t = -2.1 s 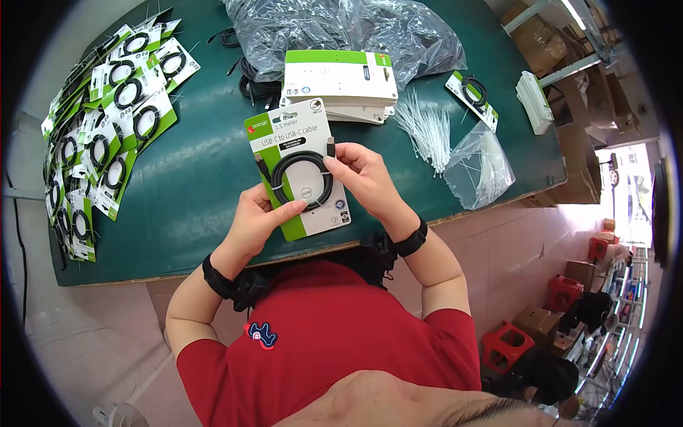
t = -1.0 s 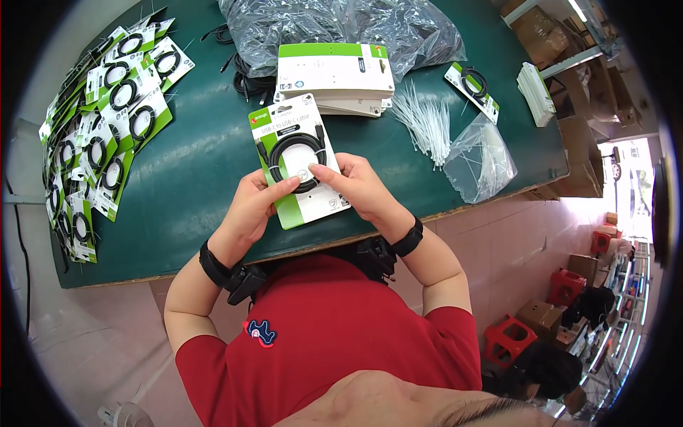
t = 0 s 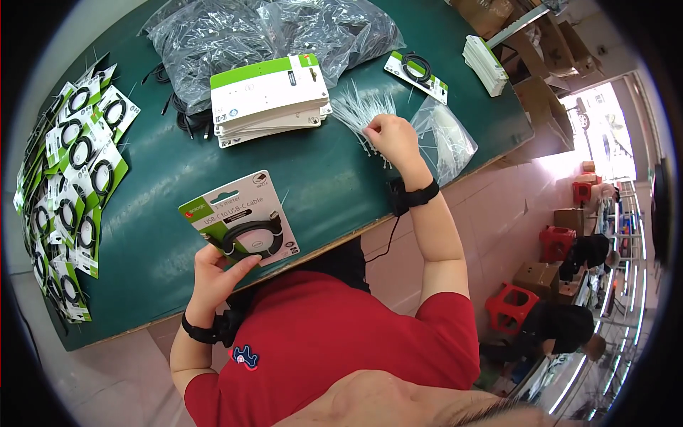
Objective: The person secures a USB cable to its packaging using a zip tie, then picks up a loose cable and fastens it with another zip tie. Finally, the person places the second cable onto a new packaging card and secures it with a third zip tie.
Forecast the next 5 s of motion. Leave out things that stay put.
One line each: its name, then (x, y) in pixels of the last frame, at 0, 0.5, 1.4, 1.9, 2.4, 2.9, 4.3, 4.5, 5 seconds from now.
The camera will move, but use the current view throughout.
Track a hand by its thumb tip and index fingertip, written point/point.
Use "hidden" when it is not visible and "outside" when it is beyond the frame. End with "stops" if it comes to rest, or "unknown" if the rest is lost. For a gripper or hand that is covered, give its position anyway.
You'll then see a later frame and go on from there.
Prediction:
green and white packaging card with coiled cable: (241, 223) (242, 235) (272, 288) (280, 290) (283, 290) (247, 222) (271, 200) (261, 189) (229, 187)
white zip tie: hidden (364, 134) (305, 202) (268, 198) (264, 201) (265, 217) (284, 229) (272, 236) (260, 216)
left hand: (255, 262)/(250, 239) (255, 267)/(250, 245) (267, 275)/(257, 262) (275, 281)/(266, 267) (276, 282)/(268, 267) (259, 250)/(249, 231) (246, 223)/(236, 211) (247, 223)/(236, 210) (226, 200)/(236, 201)
right hand: (367, 131)/(372, 129) (364, 129)/(360, 133) (310, 168)/(307, 162) (263, 193)/(264, 190) (257, 210)/(262, 209) (262, 213)/(265, 212) (266, 215)/(256, 222) (264, 225)/(256, 227) (266, 216)/(262, 217)

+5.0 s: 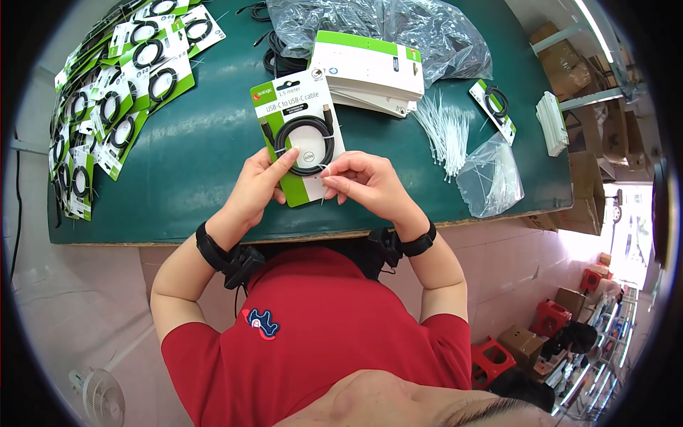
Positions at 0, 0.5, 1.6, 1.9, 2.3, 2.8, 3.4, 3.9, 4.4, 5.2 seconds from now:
green and white packaging card with coiled cable: (299, 139) (298, 143) (304, 142) (314, 146) (318, 150) (316, 149) (330, 164) (327, 166) (326, 164) (294, 171)
white zip tie: (322, 176) (321, 168) (313, 178) (317, 184) (323, 184) (318, 186) (315, 176) (310, 188) (312, 189) (313, 195)
left hand: (293, 149)/(299, 155) (292, 152)/(300, 160) (290, 153)/(302, 161) (295, 155)/(307, 164) (299, 158)/(310, 167) (294, 157)/(312, 165) (304, 198)/(294, 162) (297, 186)/(309, 166) (302, 181)/(312, 162) (294, 220)/(306, 209)
right hand: (329, 179)/(324, 179) (324, 177)/(325, 172) (346, 178)/(344, 162) (336, 192)/(332, 175) (336, 195)/(332, 178) (339, 204)/(333, 183) (323, 205)/(316, 194) (313, 204)/(316, 200) (314, 202)/(318, 193) (332, 177)/(322, 165)

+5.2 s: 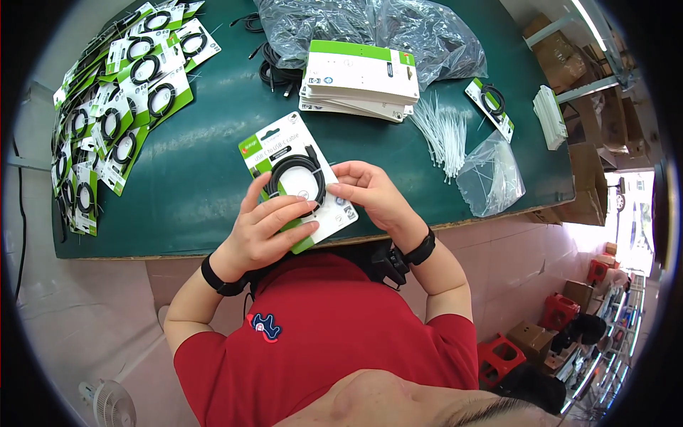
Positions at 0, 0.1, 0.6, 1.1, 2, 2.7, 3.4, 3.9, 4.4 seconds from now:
green and white packaging card with coiled cable: (296, 181) (297, 174) (283, 181) (289, 198) (299, 201) stops
white zip tie: (315, 204) (315, 205) (304, 215) (308, 222) (317, 224) (319, 222) stops
left hand: (298, 230)/(309, 218) (299, 232)/(301, 208) (280, 191)/(267, 157) (282, 198)/(278, 181) (296, 232)/(288, 209) stops
right hand: (333, 186)/(323, 174) (333, 185)/(324, 171) (323, 191)/(320, 172) (310, 191)/(306, 177) (315, 192)/(309, 181) (305, 192)/(299, 185) (308, 188)/(301, 181) (314, 194)/(307, 185) (330, 215)/(325, 204)

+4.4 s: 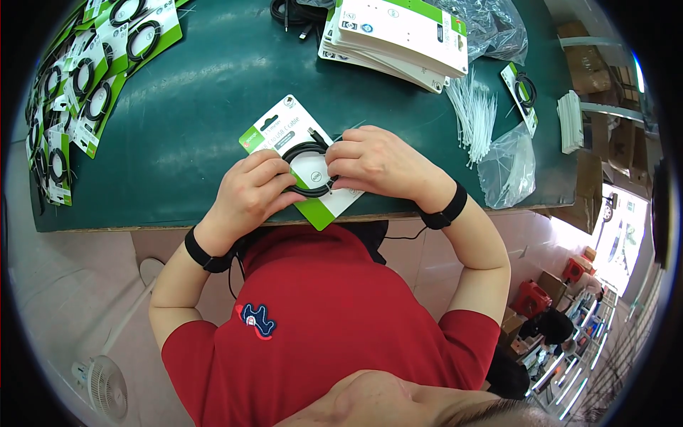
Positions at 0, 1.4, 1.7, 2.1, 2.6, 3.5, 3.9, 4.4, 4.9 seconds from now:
white zip tie: (329, 189) (329, 190) hidden hidden hidden (335, 192) (326, 195) (320, 199) (317, 197)
left hand: (296, 200)/(291, 181) (291, 163)/(288, 152) (292, 194)/(290, 179) (290, 196)/(289, 182) (288, 185)/(286, 170) (306, 186)/(301, 170) (307, 207)/(300, 190) (300, 208)/(294, 190) (289, 164)/(287, 148)
right hand: (340, 187)/(336, 174) (315, 155)/(316, 144) (323, 197)/(323, 185) (322, 196)/(325, 185) (322, 197)/(327, 182) (339, 160)/(340, 151) (348, 184)/(337, 174) (343, 189)/(334, 176) (319, 157)/(315, 145)

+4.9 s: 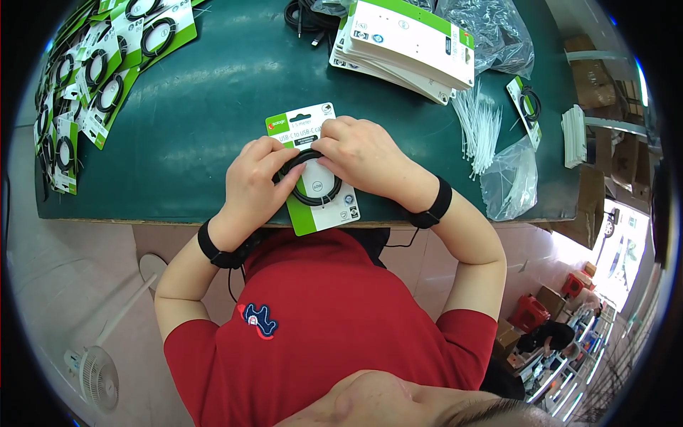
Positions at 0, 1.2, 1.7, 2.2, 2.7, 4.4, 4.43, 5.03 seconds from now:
green and white packaging card with coiled cable: (312, 170) (310, 163) (303, 130) (310, 109) (235, 101) (93, 33) stops
white zip tie: (321, 201) (313, 189) (309, 173) (309, 155) (248, 138) hidden hidden hidden
coiled black USB cable: hidden hidden hidden hidden hidden (257, 88) (256, 93) (272, 131)
left hand: (295, 167)/(294, 151) (272, 176)/(266, 143) (276, 162)/(273, 126) (282, 140)/(277, 112) (221, 124)/(229, 115) (250, 115)/(244, 100) (249, 121)/(244, 106) (258, 171)/(249, 150)
right hand: (325, 162)/(322, 150) (347, 172)/(344, 146) (351, 158)/(346, 146) (354, 140)/(348, 129) (368, 158)/(361, 152) (365, 185)/(364, 183) (364, 185)/(363, 183) (341, 186)/(335, 164)

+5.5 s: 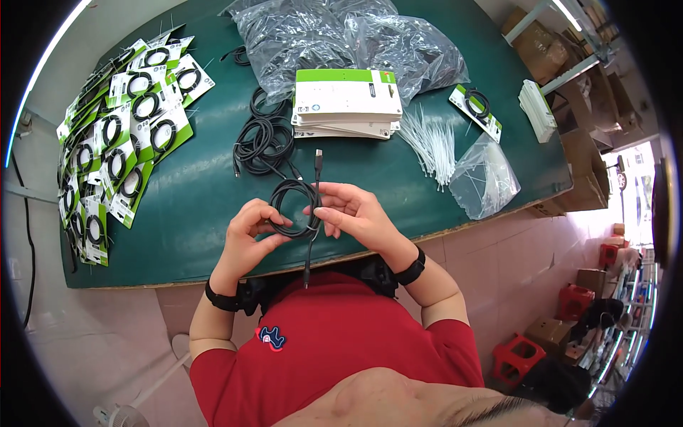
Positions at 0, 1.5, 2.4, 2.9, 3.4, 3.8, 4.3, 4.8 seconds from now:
coiled black USB cable: (296, 208) (335, 228) (311, 187) (321, 207) (328, 202) (325, 200) (325, 213) (323, 217)
left hand: (286, 240)/(280, 224) (313, 239)/(335, 236) (284, 170)/(295, 154) (293, 180)/(317, 171) (311, 191)/(328, 176) (307, 180)/(319, 167) (318, 197)/(328, 185) (310, 192)/(326, 186)
right hand: (319, 212)/(311, 188) (341, 213)/(329, 180) (322, 167)/(312, 155) (334, 181)/(323, 203) (343, 164)/(343, 196) (336, 166)/(342, 198) (331, 176)/(345, 213) (325, 174)/(337, 212)

